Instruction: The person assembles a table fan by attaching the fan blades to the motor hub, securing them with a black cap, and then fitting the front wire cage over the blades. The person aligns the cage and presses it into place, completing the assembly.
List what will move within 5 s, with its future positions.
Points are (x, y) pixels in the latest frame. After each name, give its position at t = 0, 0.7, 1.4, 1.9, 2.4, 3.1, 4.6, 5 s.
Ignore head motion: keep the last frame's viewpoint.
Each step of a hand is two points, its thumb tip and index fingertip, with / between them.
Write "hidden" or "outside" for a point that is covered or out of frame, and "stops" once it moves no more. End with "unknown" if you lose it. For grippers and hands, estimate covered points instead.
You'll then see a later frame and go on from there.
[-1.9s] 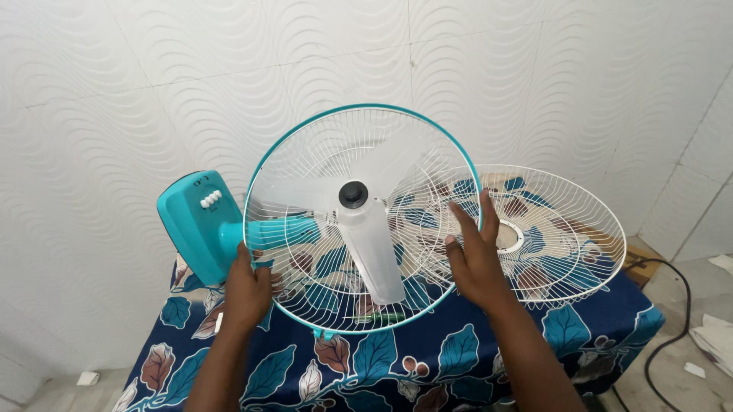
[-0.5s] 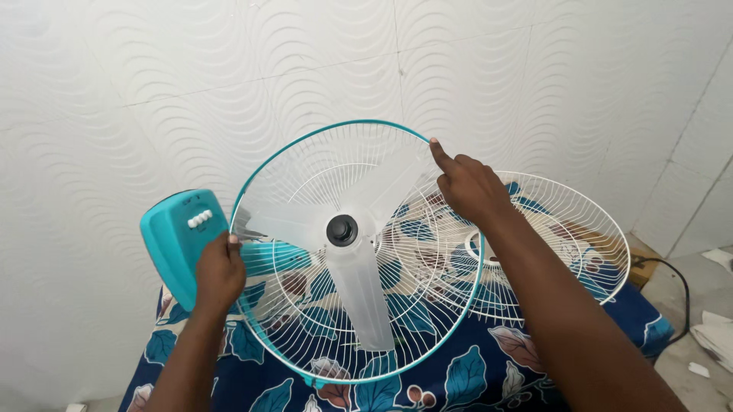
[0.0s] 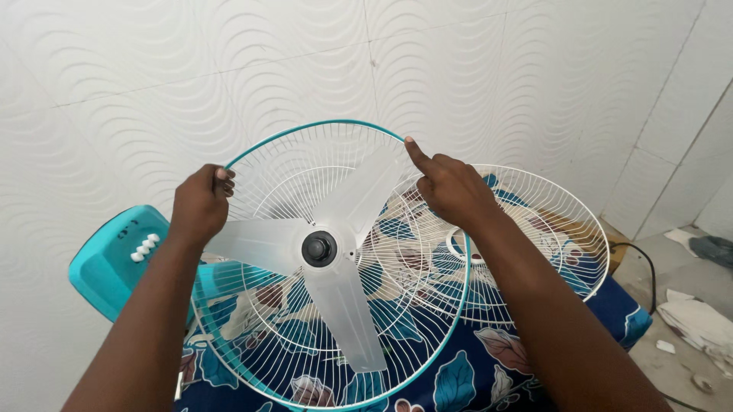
teal plastic rim ring: (330, 263) (337, 260) (346, 251) (345, 253) (344, 251) (337, 255) stops
left hand: (223, 168)/(230, 174) (245, 147)/(245, 165) (250, 144)/(243, 164) (265, 140)/(250, 177) (251, 144)/(242, 164) (216, 197)/(216, 179) (222, 315)/(213, 321) (217, 316)/(205, 334)
right hand: (424, 181)/(407, 135) (411, 163)/(403, 131) (357, 116)/(362, 120) (348, 119)/(368, 135) (351, 118)/(368, 133) (351, 122)/(369, 135) (354, 124)/(373, 138) (358, 123)/(376, 137)

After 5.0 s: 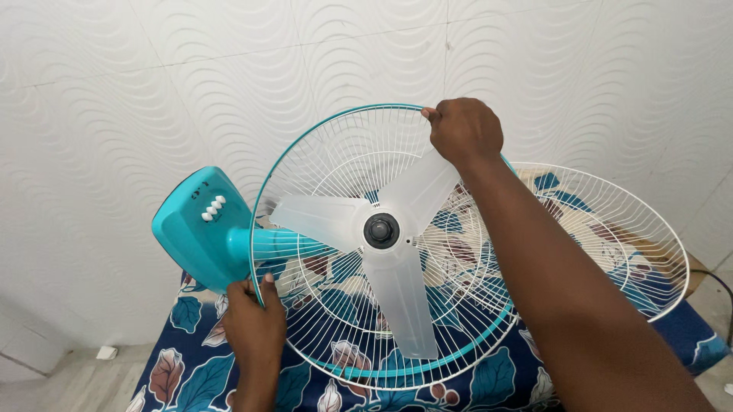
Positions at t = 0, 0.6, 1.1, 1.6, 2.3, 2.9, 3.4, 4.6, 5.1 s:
teal table fan with white blades and rear grille: (364, 238) (365, 230) (356, 233) (359, 239) (355, 243) (352, 242) (353, 217) (354, 208) (341, 200)
teal plastic rim ring: (384, 239) (386, 237) (384, 252) (389, 255) (420, 201) (497, 177) (528, 185) (559, 212) (635, 168)
left hand: (269, 278)/(256, 292) (328, 346)/(291, 333) (311, 348)/(278, 331) (285, 330)/(267, 323) (265, 223)/(264, 199) (470, 390)/(468, 343) (470, 303)/(455, 297) (445, 245)/(428, 251) (430, 189)/(410, 203)
right hand: (425, 110)/(441, 126) (442, 111)/(458, 132) (471, 143)/(479, 150) (501, 158)/(498, 153) (574, 167)/(578, 152) (645, 233)/(639, 228) (644, 244)/(640, 251) (584, 262)/(588, 277) (710, 260)/(681, 294)

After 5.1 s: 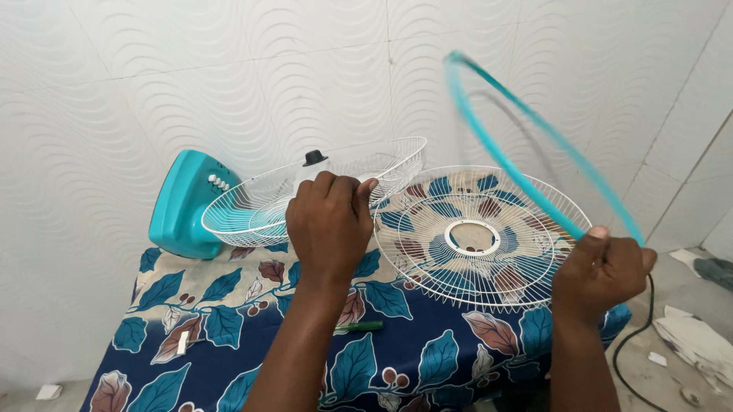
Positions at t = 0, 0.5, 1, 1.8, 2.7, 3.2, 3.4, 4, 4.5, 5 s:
teal table fan with white blades and rear grille: (295, 199) (299, 205) (308, 208) (311, 216) (295, 123) (280, 141) (257, 150) stops
teal plastic rim ring: (545, 160) (478, 221) stops
left hand: (372, 181)/(356, 195) (388, 200)/(369, 210) (223, 198)/(219, 201) (191, 236)/(161, 234) (313, 239)/(303, 239) (311, 262)/(288, 283) (314, 250)/(273, 221) (319, 254)/(306, 218) (322, 258)/(303, 215) (241, 247)/(258, 233)
right hand: (604, 230)/(589, 262) (469, 271)/(481, 279) (346, 268)/(363, 245) (328, 234)/(326, 219) (285, 82)/(275, 51) (296, 133)/(282, 104) (311, 184)/(287, 147) (324, 255)/(319, 231) (323, 254)/(325, 227) (345, 219)/(332, 218)

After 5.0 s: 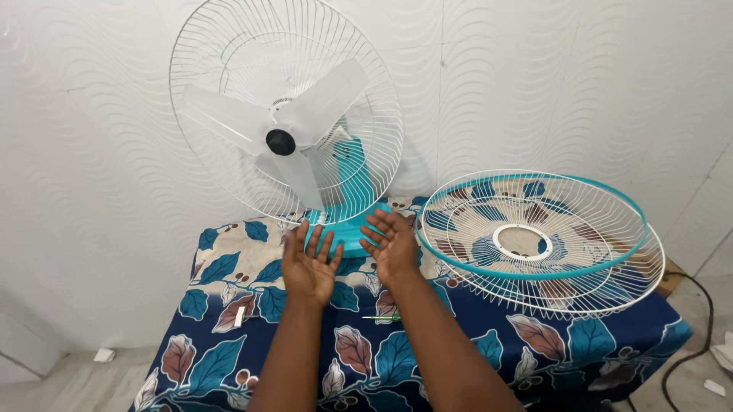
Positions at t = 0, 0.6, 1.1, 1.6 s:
left hand: (293, 233)/(306, 222) (259, 272)/(294, 245) stops
right hand: (391, 213)/(377, 212) (427, 238)/(394, 233) (424, 234)/(392, 229) (424, 231)/(391, 227)

